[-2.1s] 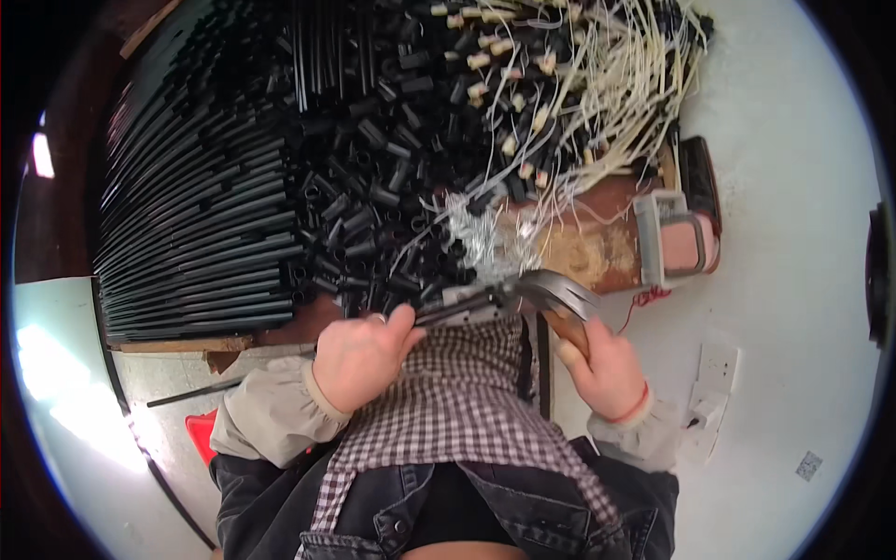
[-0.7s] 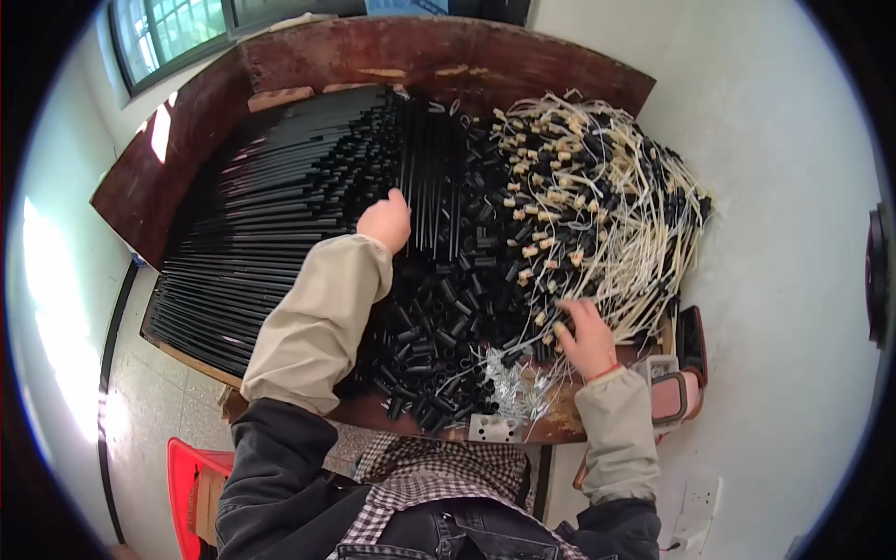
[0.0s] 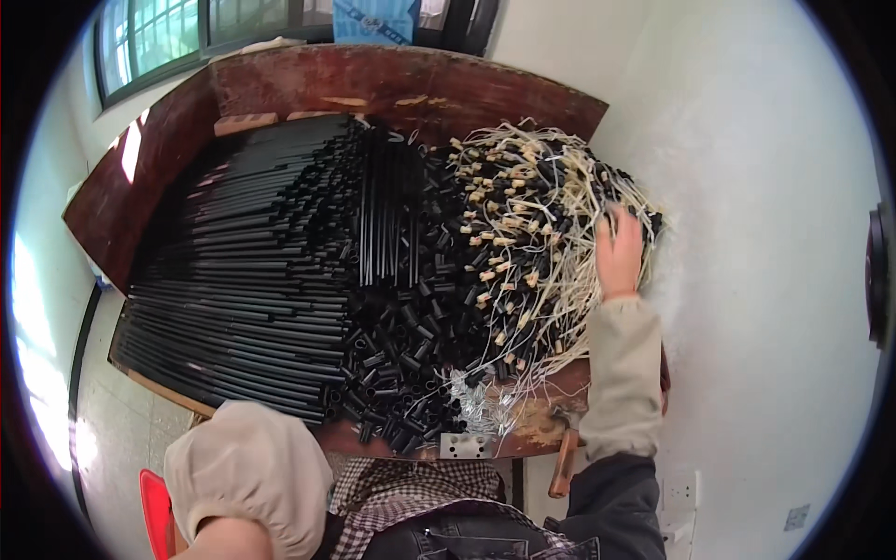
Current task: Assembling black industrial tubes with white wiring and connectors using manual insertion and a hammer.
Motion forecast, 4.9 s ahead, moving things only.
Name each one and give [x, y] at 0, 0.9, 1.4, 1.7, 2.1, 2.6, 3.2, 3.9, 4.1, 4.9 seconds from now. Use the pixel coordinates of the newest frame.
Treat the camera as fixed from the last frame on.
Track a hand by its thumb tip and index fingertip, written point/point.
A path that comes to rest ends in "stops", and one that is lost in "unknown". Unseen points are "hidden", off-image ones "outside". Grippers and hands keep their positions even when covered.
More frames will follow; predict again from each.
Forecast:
white rod with cord and connector: hidden [455, 461] [407, 455] [392, 468] [408, 489] [383, 512] [527, 434] [489, 447] [489, 442] [471, 469]
long black tube: hidden hidden hidden hidden hidden hidden [311, 364] [376, 474] [376, 475] [405, 476]
left hand: [431, 559]/[490, 534] [451, 480]/[480, 459] [416, 460]/[433, 435] [403, 478]/[418, 464] [430, 507]/[423, 489] [253, 320]/[259, 301] [338, 382]/[358, 364] [410, 485]/[427, 438] [419, 486]/[442, 441] [431, 500]/[439, 475]
right hand: [603, 223]/[610, 205] [498, 422]/[448, 427] [413, 469]/[417, 470] [449, 468]/[459, 468] [442, 474]/[443, 465] [439, 522]/[419, 508] [646, 459]/[632, 440] [523, 444]/[515, 437] [518, 435]/[512, 426] [486, 480]/[487, 457]

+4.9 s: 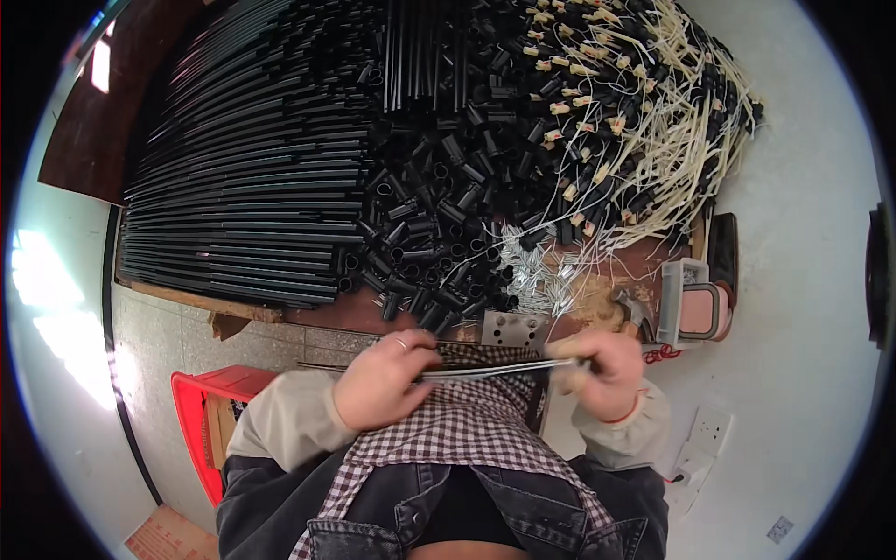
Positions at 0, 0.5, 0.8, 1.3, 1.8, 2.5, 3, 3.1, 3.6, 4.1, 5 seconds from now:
claw hammer with wooden handle: [633, 315] [633, 315] [633, 315] [633, 315] [633, 315] [633, 315] [618, 340] [579, 342] [641, 346] [621, 327] [621, 327]
white rod with cord and connector: [511, 368] [476, 354] [500, 369] [488, 366] hidden hidden hidden hidden hidden hidden hidden
long black tube: [427, 374] [406, 378] [429, 378] [429, 380] [401, 358] [380, 354] [392, 352] [378, 349] [385, 347] [513, 238] hidden
short black plastic cap: hidden [530, 241] [571, 355] [527, 349] [514, 331] [515, 320] [521, 327] [513, 326] [525, 335] [710, 80] hidden
left hand: [458, 400]/[470, 368] [428, 384]/[415, 374] [447, 386]/[430, 379] [459, 398]/[441, 397] [432, 359]/[416, 354] unknown
right hand: [530, 390]/[535, 361] [546, 244]/[536, 228] [544, 364]/[552, 344] [520, 337]/[518, 337] [557, 283]/[555, 266] [534, 335]/[533, 314] [586, 371]/[607, 347] [566, 393]/[566, 369] [638, 370]/[624, 356] [657, 148]/[660, 115] [496, 329]/[477, 318]

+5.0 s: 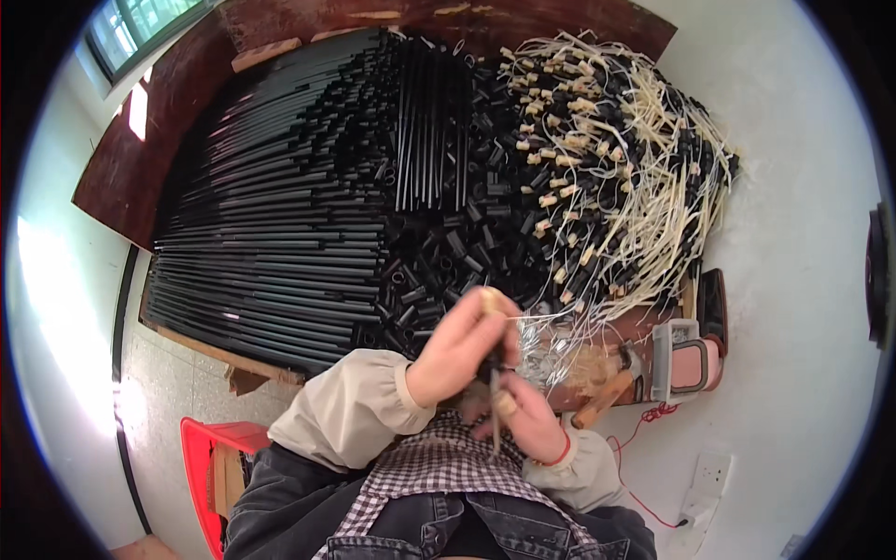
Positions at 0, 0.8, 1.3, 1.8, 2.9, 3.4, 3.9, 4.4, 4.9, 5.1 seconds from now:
white rod with cord and connector: [494, 371] [440, 403] [441, 443] [411, 459] [530, 415] [524, 417] [473, 398] [494, 439] [512, 451] [485, 439]
long black tube: hidden hidden hidden hidden [407, 403] [438, 431] [413, 425] [427, 436] [445, 448] [422, 437]
short black plastic cap: hidden hidden hidden hidden hidden hidden [541, 236] [550, 420] [561, 439] [526, 428]
left hand: [505, 323]/[514, 334] [434, 396]/[449, 372] [456, 447]/[456, 436] [280, 247]/[288, 228] [459, 426]/[486, 391] [447, 445]/[459, 414] [427, 433]/[429, 419] [454, 450]/[438, 441] [462, 462]/[445, 450] [460, 444]/[436, 438]
right hand: [493, 395]/[478, 386] [441, 409]/[454, 408] [469, 428]/[473, 417] [464, 476]/[449, 455] [567, 432]/[577, 412] [517, 437]/[520, 410] [538, 244]/[548, 229] [524, 425]/[524, 408] [557, 411]/[554, 423] [518, 411]/[519, 420]

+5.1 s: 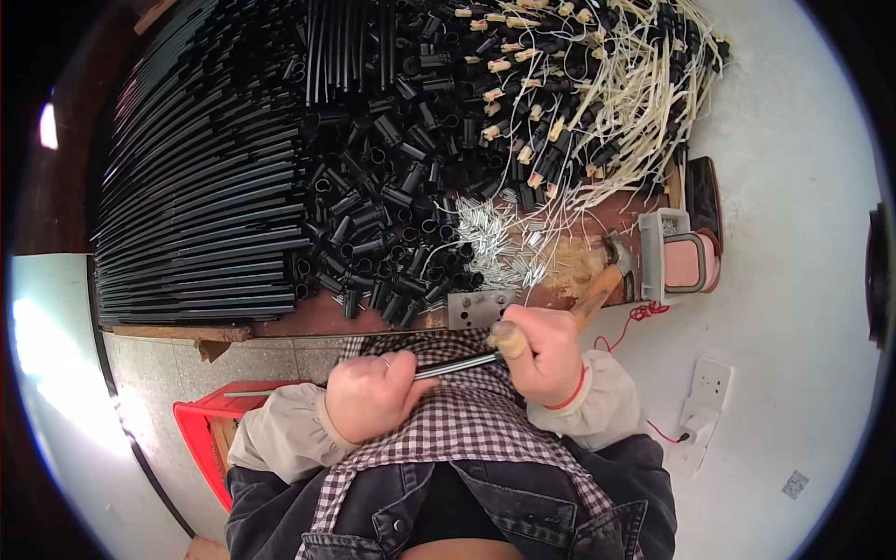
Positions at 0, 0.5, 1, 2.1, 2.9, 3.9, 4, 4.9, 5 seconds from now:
claw hammer with wooden handle: [601, 288] [601, 288] [601, 288] [601, 288] [558, 328] [551, 328] stops
white rod with cord and connector: [459, 365] [443, 341] hidden hidden hidden hidden hidden hidden hidden
long black tube: [385, 378] [381, 360] [357, 354] [361, 356] [349, 347] [492, 301] [488, 245] hidden hidden
short black plastic cap: [505, 351] [483, 327] [483, 306] [483, 304] [484, 302] [701, 195] [672, 106] hidden hidden
white rod with cord and connector: hidden hidden hidden hidden hidden hidden hidden [594, 301] [504, 282]
left hand: [431, 376]/[402, 373] [403, 363]/[396, 359] [411, 343]/[398, 343] [408, 348]/[396, 346] [405, 338]/[392, 334] [378, 375]/[375, 357] [335, 390]/[333, 387] [514, 120]/[510, 141] [520, 173]/[550, 175]
right hand: [492, 333]/[495, 340] [531, 281]/[536, 253] [522, 268]/[520, 252] [505, 312]/[507, 280] [572, 378]/[573, 350] [654, 225]/[615, 206] [658, 146]/[660, 125] [576, 279]/[580, 253] [479, 320]/[467, 290]

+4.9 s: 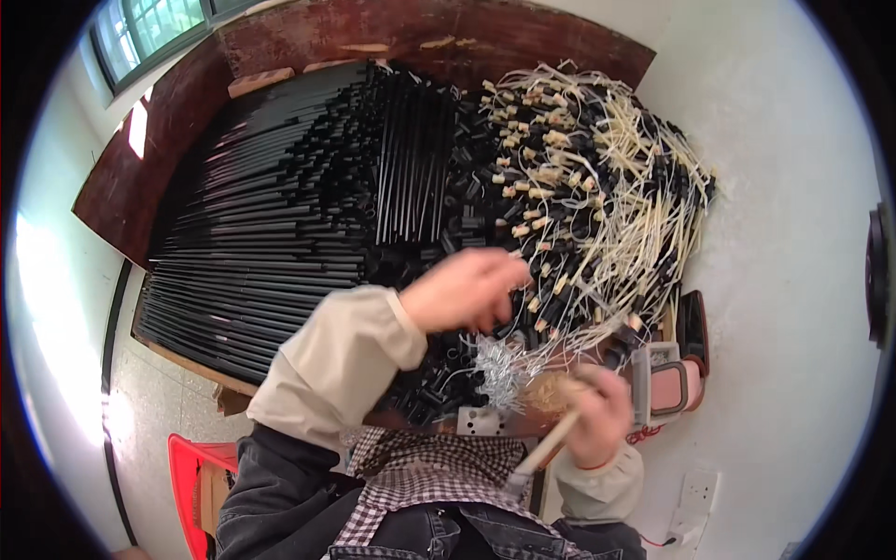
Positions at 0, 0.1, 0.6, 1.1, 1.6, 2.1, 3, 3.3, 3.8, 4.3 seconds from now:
white rod with cord and connector: [571, 414] [500, 396] [326, 408] [408, 426] [386, 481] [393, 509] [537, 400] [499, 438] [462, 442] [440, 430]
long black tube: hidden hidden hidden hidden hidden hidden [284, 332] [375, 458] [387, 464] [381, 454]
left hand: [520, 277]/[518, 292] [517, 319]/[540, 321] [346, 422]/[359, 406] [414, 427]/[412, 404] [390, 476]/[395, 474] [395, 549]/[406, 531] [317, 349]/[335, 328] [396, 457]/[430, 429] [440, 465]/[458, 432] [417, 465]/[417, 450]
right hand: [558, 399]/[561, 378] [479, 424]/[473, 401] [560, 408]/[544, 421] [399, 440]/[412, 435] [414, 451]/[436, 456] [404, 517]/[383, 502] [671, 440]/[665, 412] [542, 442]/[543, 414] [466, 456]/[464, 438] [463, 406]/[462, 399]

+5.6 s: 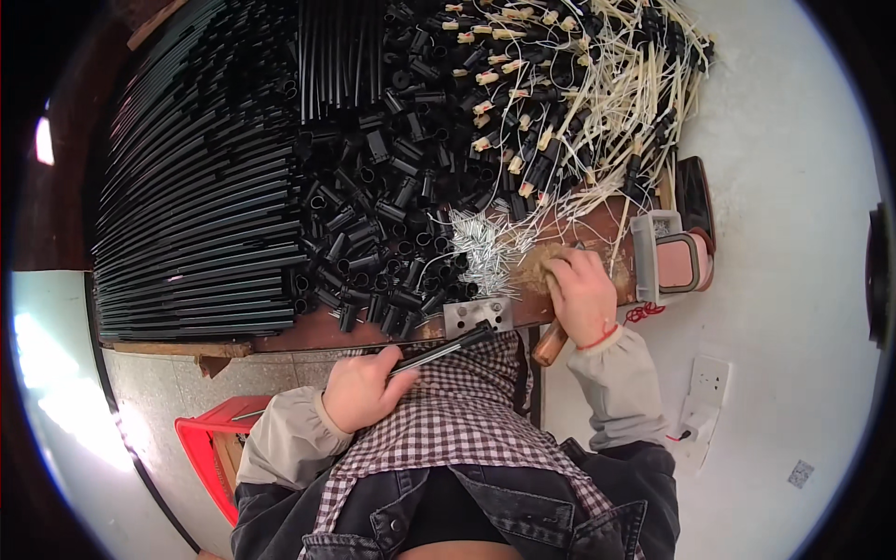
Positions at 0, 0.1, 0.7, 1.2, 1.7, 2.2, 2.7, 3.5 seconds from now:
claw hammer with wooden handle: [554, 337] [554, 337] [554, 337] [554, 337] [554, 337] [592, 299] [538, 353] [552, 307]
long black tube: [378, 375] [373, 372] [357, 363] [346, 362] [341, 372] [359, 367] [338, 360] [466, 250]
short black plastic cap: [479, 333] [474, 330] [490, 311] [478, 314] [480, 315] [484, 311] [476, 318] [614, 92]
left hand: [407, 375]/[391, 371] [405, 373]/[389, 369] [411, 352]/[394, 349] [410, 350]/[392, 351] [413, 351]/[392, 355] [413, 354]/[392, 356] [408, 344]/[386, 346] [344, 405]/[348, 399]
right hand: [550, 274]/[552, 260] [546, 275]/[549, 264] [516, 314]/[510, 307] [509, 313]/[501, 303] [507, 324]/[501, 311] [566, 331]/[587, 299] [552, 402]/[555, 373] [617, 228]/[637, 234]

